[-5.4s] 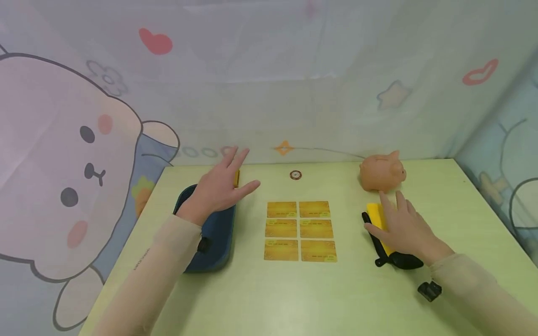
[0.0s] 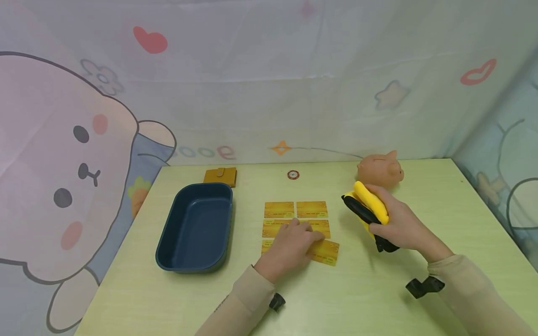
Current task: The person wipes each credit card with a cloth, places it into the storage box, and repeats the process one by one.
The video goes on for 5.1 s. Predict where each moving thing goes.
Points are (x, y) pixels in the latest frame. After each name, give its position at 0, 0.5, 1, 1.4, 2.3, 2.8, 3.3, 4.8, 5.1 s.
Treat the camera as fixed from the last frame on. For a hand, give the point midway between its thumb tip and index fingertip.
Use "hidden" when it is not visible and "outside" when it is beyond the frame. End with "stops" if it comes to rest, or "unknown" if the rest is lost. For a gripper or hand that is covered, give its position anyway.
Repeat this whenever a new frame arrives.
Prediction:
yellow and black cloth: (369, 212) (369, 212) (363, 212) (356, 210) (326, 224) (324, 219) (325, 215) (341, 191) (335, 188)
gold credit card: (322, 251) (323, 248) (321, 239) (314, 232) hidden hidden (305, 213) (292, 198) (290, 196)
left hand: (314, 240) (314, 235) (309, 224) (302, 218) (310, 216) (306, 211) (296, 208) (281, 195) (280, 198)
right hand: (359, 203) (359, 203) (353, 202) (346, 201) (314, 221) (313, 219) (316, 218) (333, 191) (327, 187)

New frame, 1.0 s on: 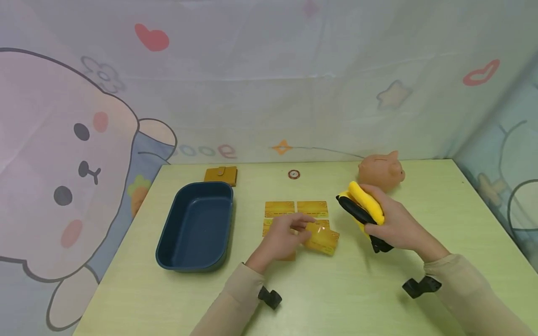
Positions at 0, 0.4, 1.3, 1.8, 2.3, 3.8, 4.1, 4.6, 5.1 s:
yellow and black cloth: (364, 212) (357, 210) (326, 224) (324, 219) (326, 215) (342, 191) (336, 188) (330, 190) (325, 193)
gold credit card: (321, 239) (315, 232) hidden hidden (306, 212) (293, 198) (291, 195) (289, 193) (295, 191)
left hand: (309, 223) (302, 217) (310, 216) (307, 211) (297, 208) (282, 194) (281, 197) (288, 201) (284, 194)
right hand: (354, 203) (347, 201) (315, 221) (314, 219) (317, 218) (334, 191) (328, 187) (322, 190) (317, 193)

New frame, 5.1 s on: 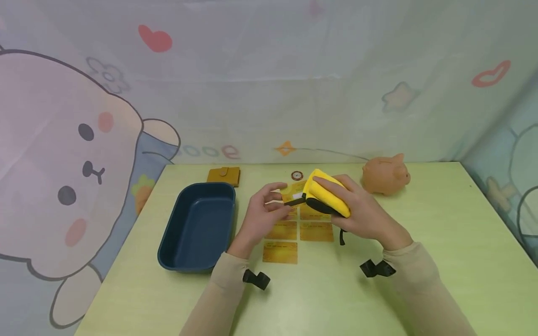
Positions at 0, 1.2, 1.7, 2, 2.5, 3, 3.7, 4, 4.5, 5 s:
yellow and black cloth: (328, 195) (312, 205) (314, 203) (319, 202) (324, 202) (330, 201) (333, 197) stops
gold credit card: (298, 193) hidden (296, 196) (295, 195) (292, 194) (284, 190) (260, 189) (231, 187) (210, 197) (218, 202)
left hand: (287, 195) (294, 199) (288, 193) (285, 190) (278, 187) (269, 185) (248, 180) (222, 178) (202, 188) (211, 194)
right hand: (320, 196) (305, 209) (307, 207) (311, 206) (316, 204) (322, 202) (325, 198) stops

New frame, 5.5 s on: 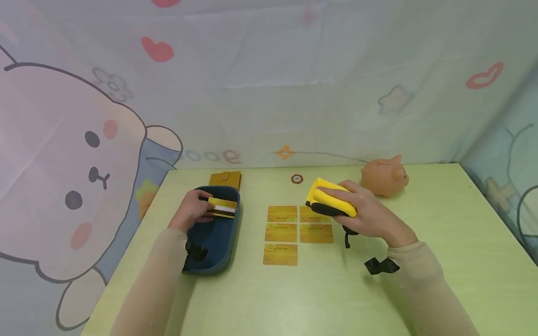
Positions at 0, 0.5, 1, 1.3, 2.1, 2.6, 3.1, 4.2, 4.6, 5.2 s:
yellow and black cloth: (331, 199) (332, 199) (332, 199) (332, 199) (335, 197) (340, 194) (346, 191) (343, 193) stops
left hand: (215, 199) (214, 204) (214, 206) (215, 205) (237, 179) (291, 196) (305, 216) (303, 227) stops
right hand: (323, 200) (323, 201) (323, 201) (324, 201) (328, 199) (332, 196) stops

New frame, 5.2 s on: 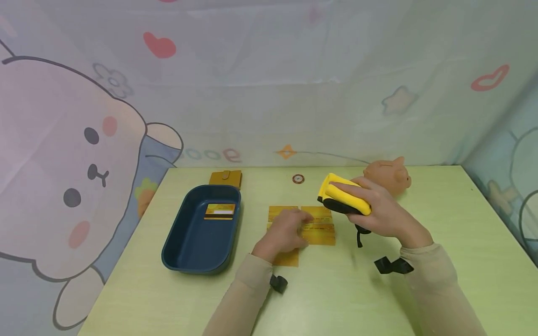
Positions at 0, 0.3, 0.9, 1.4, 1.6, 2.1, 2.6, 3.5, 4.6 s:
yellow and black cloth: (345, 195) (344, 195) (344, 196) (345, 196) (345, 196) (345, 195) (341, 196) (317, 207) (333, 203)
gold credit card: (318, 234) (318, 234) (318, 234) (321, 231) (319, 229) (318, 220) (313, 211) hidden (301, 198)
left hand: (306, 228) (306, 229) (309, 229) (308, 225) (307, 223) (305, 213) (299, 206) (302, 202) (288, 192)
right hand: (336, 198) (335, 199) (335, 199) (335, 199) (335, 199) (336, 199) (332, 199) (311, 210) (326, 205)

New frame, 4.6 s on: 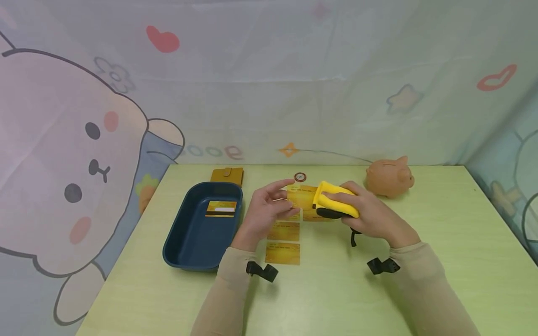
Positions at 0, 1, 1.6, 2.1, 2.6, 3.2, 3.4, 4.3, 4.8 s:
yellow and black cloth: (335, 202) (343, 196) (344, 196) (343, 195) (337, 199) (330, 204) (328, 207) (325, 204) (332, 201)
gold credit card: (304, 197) (300, 200) (299, 195) (307, 199) (309, 202) (308, 210) hidden hidden (310, 202)
left hand: (290, 190) (286, 195) (290, 198) (298, 203) (296, 196) (308, 201) (309, 202) (307, 197) (300, 195)
right hand: (329, 204) (335, 199) (335, 198) (333, 199) (327, 202) (320, 206) (319, 210) (315, 206) (322, 202)

